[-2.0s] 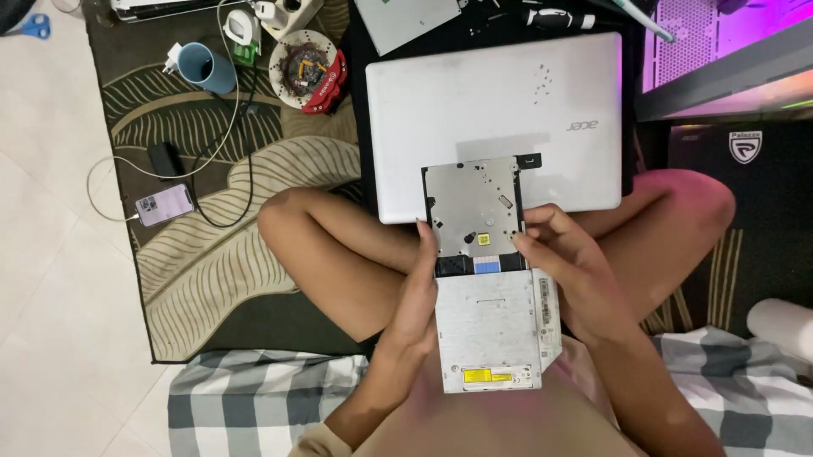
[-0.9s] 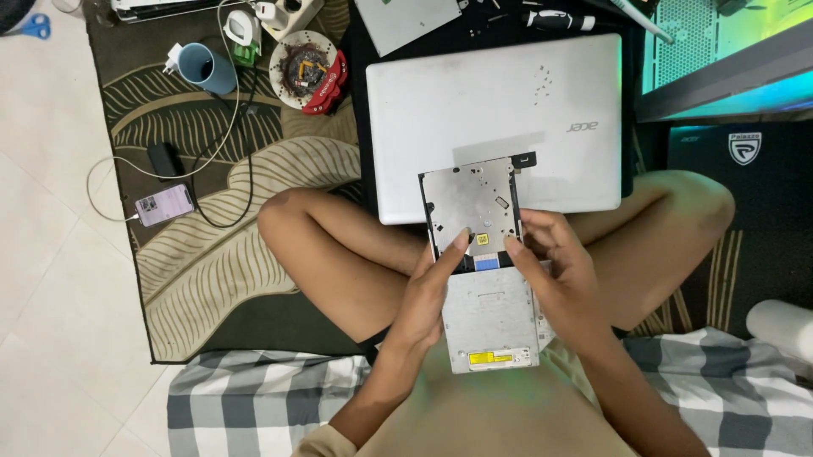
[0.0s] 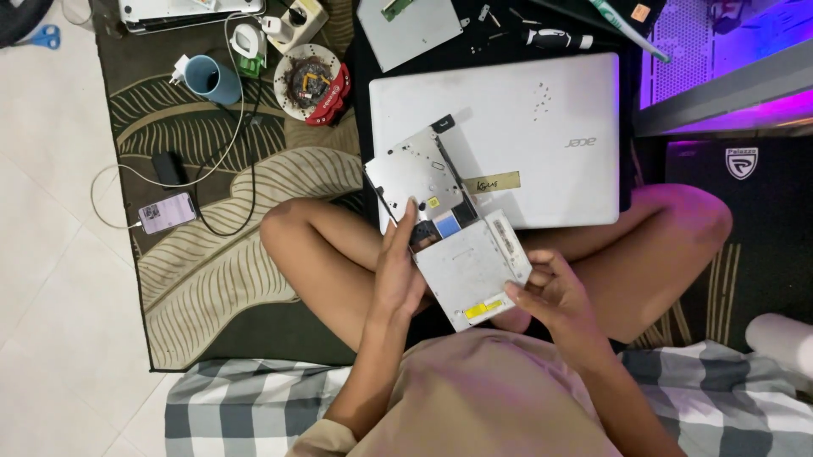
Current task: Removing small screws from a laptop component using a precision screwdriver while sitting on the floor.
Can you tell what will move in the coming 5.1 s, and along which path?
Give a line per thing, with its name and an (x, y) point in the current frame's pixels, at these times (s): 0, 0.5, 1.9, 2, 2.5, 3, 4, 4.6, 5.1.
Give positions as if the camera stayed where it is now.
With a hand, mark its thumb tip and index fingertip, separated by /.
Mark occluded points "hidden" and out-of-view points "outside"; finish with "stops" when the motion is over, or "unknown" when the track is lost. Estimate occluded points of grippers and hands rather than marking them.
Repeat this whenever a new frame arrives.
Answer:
silver laptop optical drive with open tray: (447, 227) (461, 219) (459, 193) stops
black and white precision screwdriver: (554, 39) (554, 39) (554, 39) (554, 39) (552, 35) (650, 22) (603, 92) (543, 126) (533, 137)
left hand: (414, 200)/(425, 196) (404, 197)/(401, 172) (447, 167)/(433, 117) (449, 167)/(435, 118) (449, 167)/(439, 120) (454, 169)/(440, 118) (459, 172)/(437, 117) (474, 181)/(470, 145) (478, 178)/(476, 168)
right hand: (502, 290)/(517, 254) (519, 288)/(525, 265) (595, 187)/(606, 174) (595, 111)/(595, 106) (555, 49)/(559, 18) (636, 34)/(654, 17) (574, 102)/(663, 68) (523, 139)/(589, 88) (514, 151)/(573, 101)

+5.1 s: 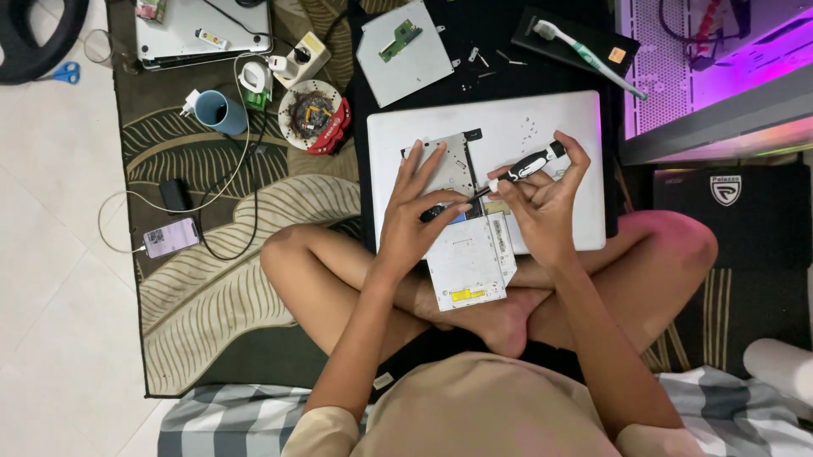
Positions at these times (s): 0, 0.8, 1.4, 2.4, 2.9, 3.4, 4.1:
black and white precision screwdriver: (522, 169) (524, 171) (525, 170) (494, 181) (495, 178) (484, 184) (481, 188)
left hand: (471, 207)/(469, 198) (470, 206)/(466, 198) (469, 204)/(465, 198) (455, 189)/(448, 159) (448, 188)/(445, 158) (441, 188)/(444, 157) (439, 190)/(403, 151)
right hand: (505, 182)/(558, 136) (505, 184)/(557, 141) (504, 185)/(559, 141) (490, 193)/(516, 159) (496, 191)/(521, 161) (478, 194)/(492, 167) (474, 195)/(494, 175)

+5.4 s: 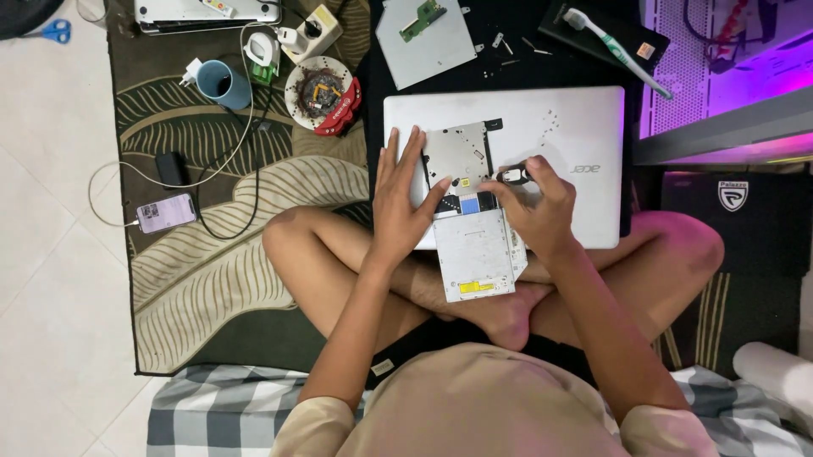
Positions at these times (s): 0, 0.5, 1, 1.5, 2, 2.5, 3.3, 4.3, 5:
black and white precision screwdriver: (512, 175) (509, 173) (507, 174) (507, 171) (506, 175) (593, 141) (517, 172) (483, 180) (471, 180)
left hand: (450, 181)/(424, 133) (449, 180)/(423, 133) (450, 180)/(424, 133) (450, 181)/(424, 133) (450, 180)/(424, 133) (450, 178)/(431, 138) (464, 201)/(461, 191) (440, 183)/(436, 151) (441, 184)/(439, 162)
right hand: (491, 183)/(532, 153) (501, 185)/(528, 153) (493, 186)/(523, 151) (500, 180)/(526, 152) (495, 182)/(522, 157) (571, 148)/(635, 123) (492, 184)/(556, 137) (474, 191)/(505, 151) (469, 193)/(486, 157)

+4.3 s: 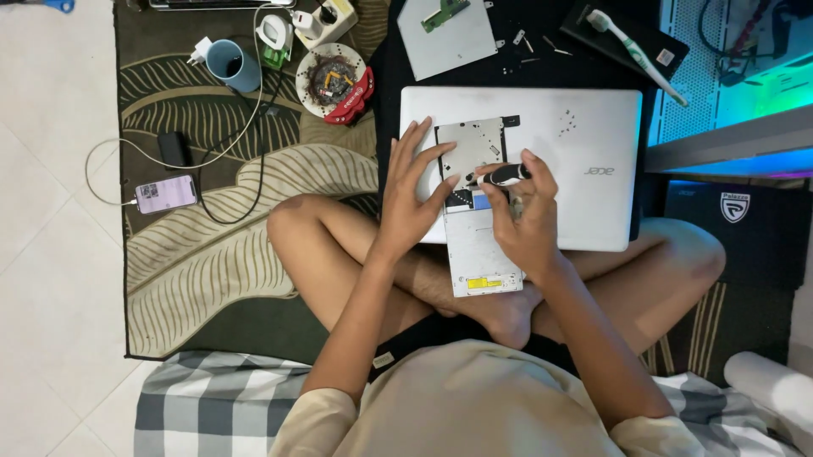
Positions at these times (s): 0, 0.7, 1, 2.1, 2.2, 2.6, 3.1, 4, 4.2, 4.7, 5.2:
silver laptop optical drive with open tray: (479, 207) (476, 208) (477, 207) (477, 207) (477, 208) (477, 208) (480, 209) (488, 218) (489, 218) (494, 216) (496, 217)
black and white precision screwdriver: (502, 175) (489, 175) (508, 171) (513, 169) (513, 168) (483, 179) (471, 183) (491, 185) (489, 190) (478, 185) (486, 186)
left hand: (456, 177)/(455, 144) (458, 178)/(457, 155) (472, 188)/(464, 175) (467, 189)/(465, 178) (454, 175)/(458, 160) (454, 178)/(453, 154) (457, 177)/(453, 150) (462, 186)/(455, 154) (463, 187)/(455, 156) (466, 187)/(459, 166) (467, 185)/(459, 167)
right hand: (490, 186)/(527, 147) (485, 188)/(508, 152) (493, 182)/(542, 145) (493, 182)/(544, 142) (495, 180)/(546, 140) (482, 191)/(496, 158) (467, 190)/(468, 163) (485, 200)/(494, 163) (477, 198)/(484, 166) (480, 198)/(477, 169) (479, 198)/(479, 159)

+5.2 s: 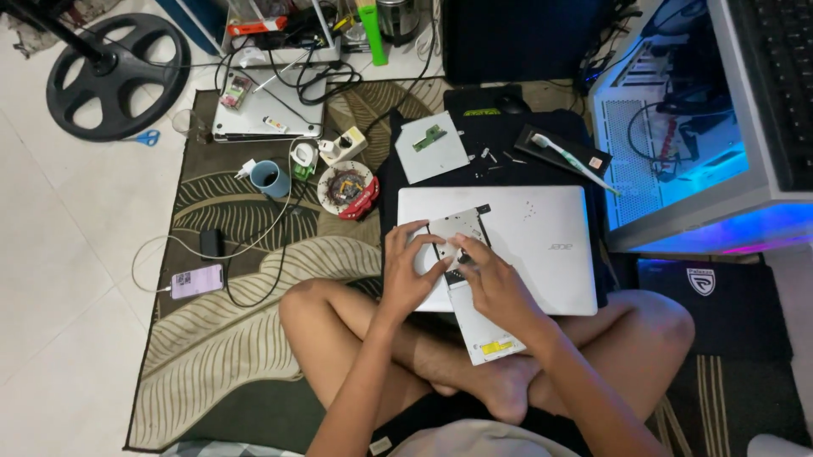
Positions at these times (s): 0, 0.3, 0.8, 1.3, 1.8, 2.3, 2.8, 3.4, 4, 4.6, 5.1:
black and white precision screwdriver: (464, 256) (465, 251) (464, 255) (465, 261) (466, 255) (465, 257) (465, 256) (563, 220) (561, 220) (546, 268) (566, 301)
left hand: (450, 259)/(442, 244) (449, 257)/(441, 243) (449, 256)/(441, 243) (449, 257)/(441, 243) (449, 257)/(441, 243) (449, 257)/(440, 244) (450, 258)/(441, 244) (449, 256)/(442, 242) (449, 250)/(443, 240) (499, 305)/(493, 282) (496, 305)/(489, 298)
right hand: (460, 267)/(455, 235) (466, 265)/(466, 230) (458, 265)/(462, 237) (463, 267)/(464, 243) (460, 264)/(465, 231) (466, 264)/(466, 239) (460, 267)/(466, 240) (544, 232)/(597, 209) (545, 228)/(595, 208) (536, 277)/(576, 240) (536, 306)/(629, 279)

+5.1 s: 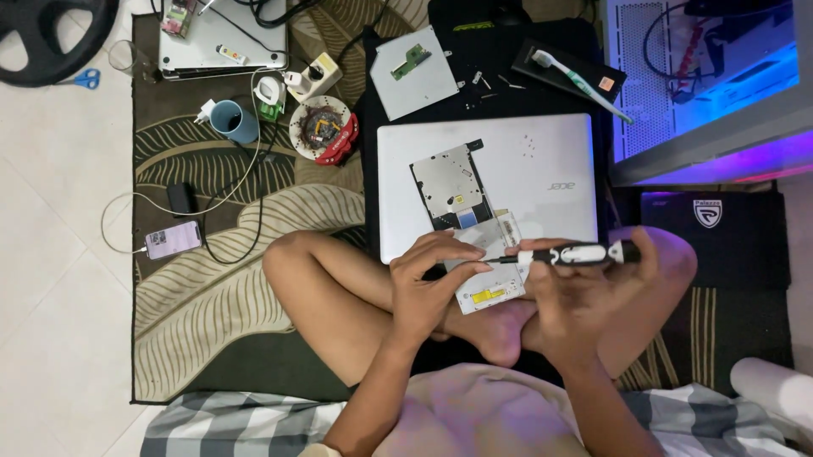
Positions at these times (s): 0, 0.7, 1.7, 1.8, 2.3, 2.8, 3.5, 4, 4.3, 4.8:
black and white precision screwdriver: (568, 255) (552, 268) (533, 233) (505, 211) (449, 197) (436, 204) (433, 212) (432, 215) (430, 215) (441, 210)
left hand: (488, 263)/(480, 255) (476, 271)/(470, 266) (455, 254)/(447, 230) (411, 200)/(408, 182) (432, 199)/(416, 163) (431, 201)/(417, 164) stops
right hand: (533, 262)/(643, 229) (520, 272)/(604, 245) (508, 247)/(574, 208) (483, 223)/(532, 180) (450, 211)/(455, 178) (439, 215)/(428, 188) (434, 219)/(425, 193) (436, 219)/(423, 194) (436, 218)/(422, 195) (439, 217)/(433, 189)

